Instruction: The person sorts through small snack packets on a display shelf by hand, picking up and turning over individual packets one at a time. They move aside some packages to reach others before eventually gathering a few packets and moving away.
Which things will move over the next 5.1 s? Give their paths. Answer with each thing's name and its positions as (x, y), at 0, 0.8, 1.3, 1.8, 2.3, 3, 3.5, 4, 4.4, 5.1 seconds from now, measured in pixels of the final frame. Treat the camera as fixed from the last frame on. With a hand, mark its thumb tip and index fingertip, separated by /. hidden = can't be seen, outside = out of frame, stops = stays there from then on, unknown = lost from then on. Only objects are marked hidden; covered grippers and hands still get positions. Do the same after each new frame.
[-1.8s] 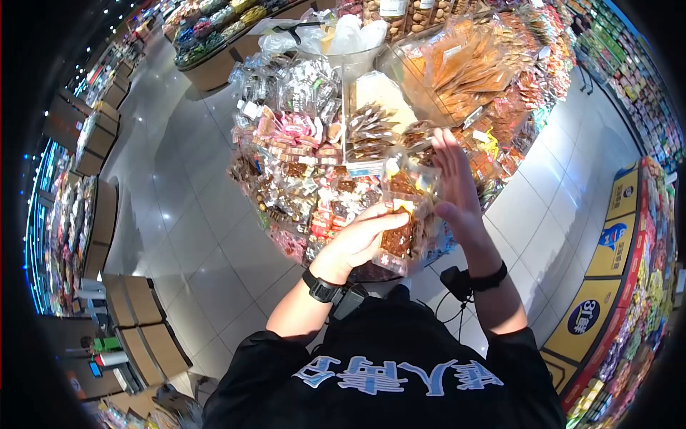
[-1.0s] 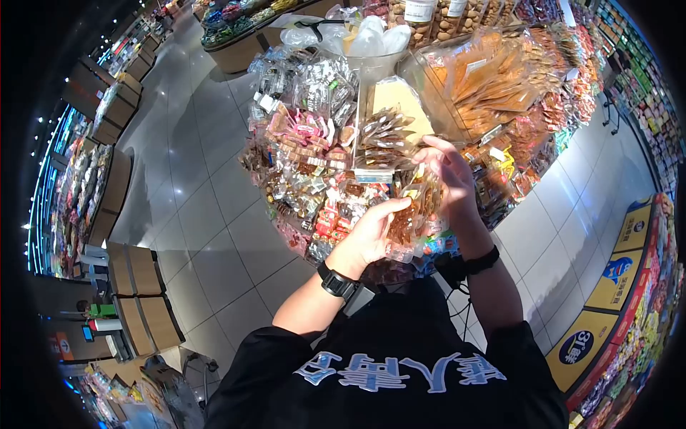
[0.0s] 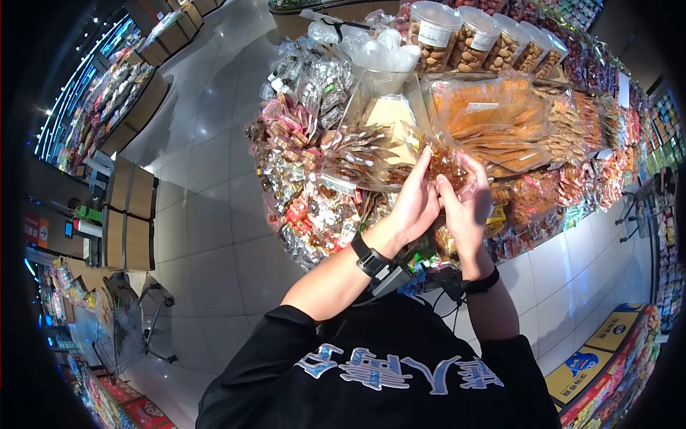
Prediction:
stack of clear brown snack packets: (434, 166) (368, 153) (384, 158) (393, 160) (397, 163) (395, 160) (393, 161) (398, 162) (401, 165) (406, 168)
left hand: (424, 148)/(453, 151) (340, 144)/(340, 134) (370, 137)/(364, 125) (374, 145)/(377, 128) (385, 152)/(388, 141) (376, 153)/(377, 148) (379, 136)/(375, 128) (394, 141)/(388, 137) (397, 142)/(393, 133) (402, 151)/(400, 136)
right hand: (440, 179)/(459, 150) (386, 150)/(387, 124) (397, 137)/(391, 140) (423, 130)/(413, 126) (416, 138)/(413, 130) (421, 125)/(402, 127) (413, 126)/(392, 135) (410, 129)/(395, 130) (428, 131)/(407, 130) (440, 140)/(419, 137)

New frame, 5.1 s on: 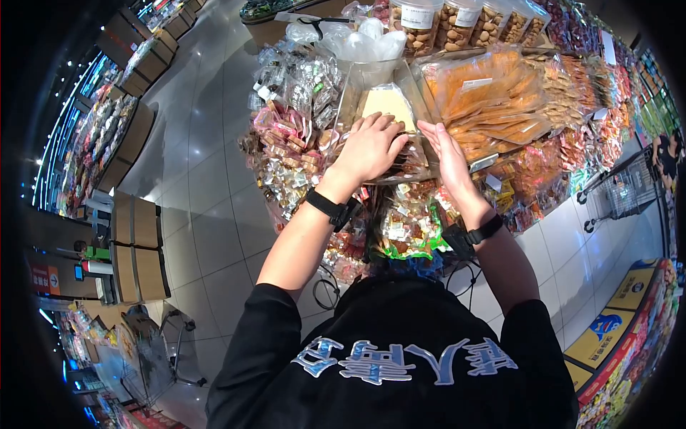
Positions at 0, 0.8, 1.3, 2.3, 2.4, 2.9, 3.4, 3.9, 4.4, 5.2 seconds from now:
clear packet of reddish-brown snack: hidden hidden hidden (419, 218) (423, 217) (428, 200) (449, 186) (432, 177) (461, 149) (430, 150)
clear packet of reddish-brown snack: hidden hidden hidden hidden hidden (405, 204) (406, 188) (397, 180) (382, 181) (383, 202)
left hand: (404, 140)/(399, 125) (358, 225)/(364, 220) (392, 236)/(395, 231) (413, 222)/(426, 220) (417, 224)/(428, 216) (408, 211)/(413, 191) (414, 201)/(419, 184) (404, 194)/(404, 170) (386, 192)/(391, 172) (385, 213)/(394, 198)
right hand: (440, 124)/(418, 123) (431, 200)/(431, 180) (431, 192)/(424, 181) (434, 257)/(431, 246) (435, 250)/(439, 234) (424, 217)/(445, 205) (461, 200)/(465, 208) (433, 193)/(450, 179) (465, 154)/(474, 144) (431, 160)/(446, 138)

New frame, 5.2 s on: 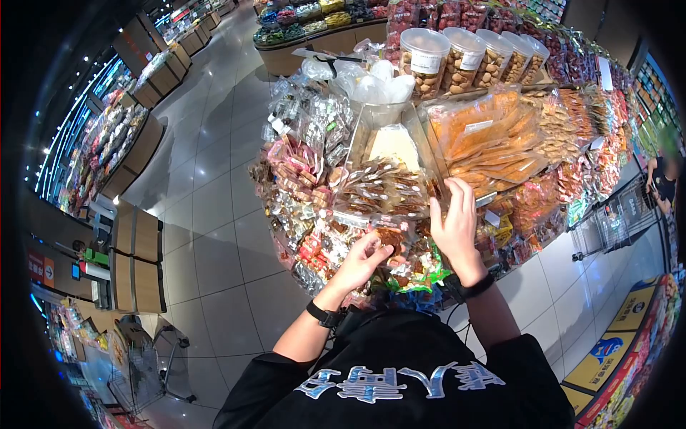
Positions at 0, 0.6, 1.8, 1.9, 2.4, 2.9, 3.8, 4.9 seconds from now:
clear packet of reddish-brown snack: (388, 238) (481, 200) (435, 193) (434, 193) hidden hidden hidden hidden
clear brown snack packet with barcode: hidden hidden hidden hidden hidden (428, 236) (457, 222) (433, 191)
left hand: (390, 249)/(398, 235) (423, 227)/(428, 213) (428, 238)/(431, 203) (427, 238)/(429, 203) (390, 240)/(398, 233) (409, 255)/(407, 233) (409, 249)/(407, 226) (404, 252)/(405, 239)
right hand: (434, 200)/(448, 180) (487, 207)/(489, 208) (440, 191)/(443, 195) (442, 193)/(444, 194) (430, 250)/(429, 226) (443, 245)/(439, 236) (466, 224)/(460, 223) (437, 190)/(439, 191)

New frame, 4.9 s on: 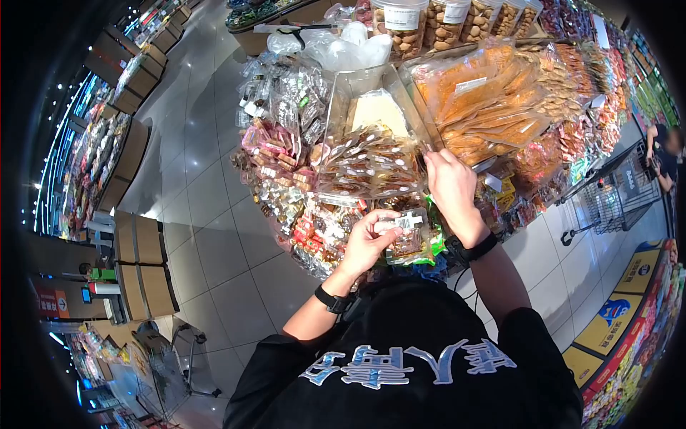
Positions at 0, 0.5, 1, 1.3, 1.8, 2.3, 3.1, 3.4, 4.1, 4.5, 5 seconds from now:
clear brown snack packet with barcode: (405, 234) (404, 225) (417, 202) (433, 166) (414, 161) hidden hidden hidden hidden hidden hidden
clear packet of brown jerky: hidden hidden hidden hidden hidden hidden hidden hidden (410, 217) (410, 228) (403, 245)
left hand: (398, 231)/(399, 216) (393, 222)/(392, 210) (397, 209)/(392, 200) (371, 149)/(362, 131) (384, 145)/(378, 143) (362, 150)/(355, 128) (380, 246)/(381, 241) (387, 234)/(396, 240) (398, 216)/(410, 226) (388, 205)/(420, 219) (395, 237)/(405, 230)
right hand: (430, 159)/(431, 161) (435, 167)/(432, 163) (440, 216)/(439, 215) (459, 157)/(465, 159) (423, 153)/(425, 156) (434, 184)/(432, 173) (406, 224)/(396, 199) (417, 212)/(406, 198) (432, 225)/(427, 211) (432, 239)/(422, 226) (407, 265)/(412, 246)

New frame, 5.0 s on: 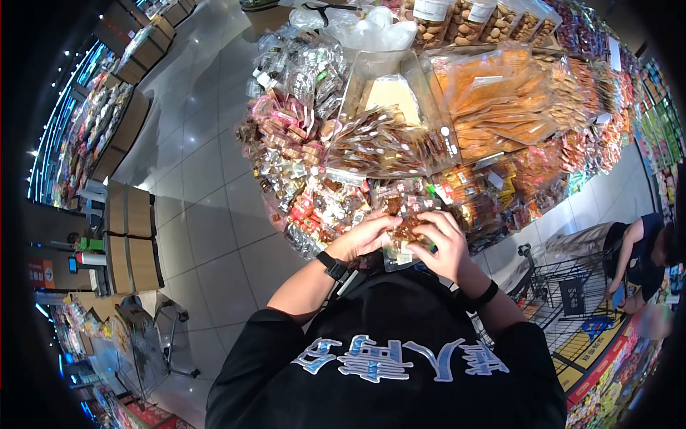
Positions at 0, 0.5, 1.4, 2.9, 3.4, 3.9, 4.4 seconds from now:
clear packet of brown jerky: (407, 228) (420, 222) (409, 120) (374, 134) hidden hidden hidden
clear jerky packets with white label: (392, 212) (388, 223) (318, 232) (150, 342) (156, 340) (332, 205) (373, 186)
left hand: (399, 219)/(409, 214) (401, 236)/(408, 218) (325, 239)/(343, 221) (188, 367)/(200, 378) (199, 370)/(218, 378) (344, 210)/(366, 197) (373, 175)/(363, 157)
right hand: (411, 248)/(417, 228) (413, 231)/(433, 214) (422, 125)/(426, 115) (367, 129)/(364, 115) (376, 114)/(376, 101) (342, 184)/(345, 184) (378, 171)/(381, 163)

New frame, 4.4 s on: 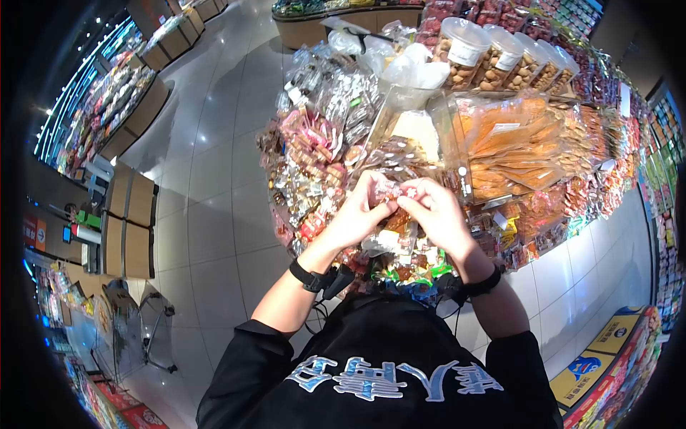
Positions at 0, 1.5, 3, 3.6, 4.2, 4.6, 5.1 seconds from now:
clear jerky packets with white label: (393, 214) (409, 172) hidden hidden hidden hidden hidden
left hand: (395, 205)/(388, 187) (406, 156)/(404, 142) (391, 264)/(393, 255) (404, 275)/(407, 253) (399, 264)/(404, 254) (385, 267)/(386, 262) (390, 266)/(390, 262)
right hand: (400, 202)/(403, 195) (413, 158)/(420, 151) (426, 252)/(446, 238) (415, 246)/(429, 241) (413, 248)/(430, 237) (421, 249)/(430, 235) (427, 244)/(434, 232)

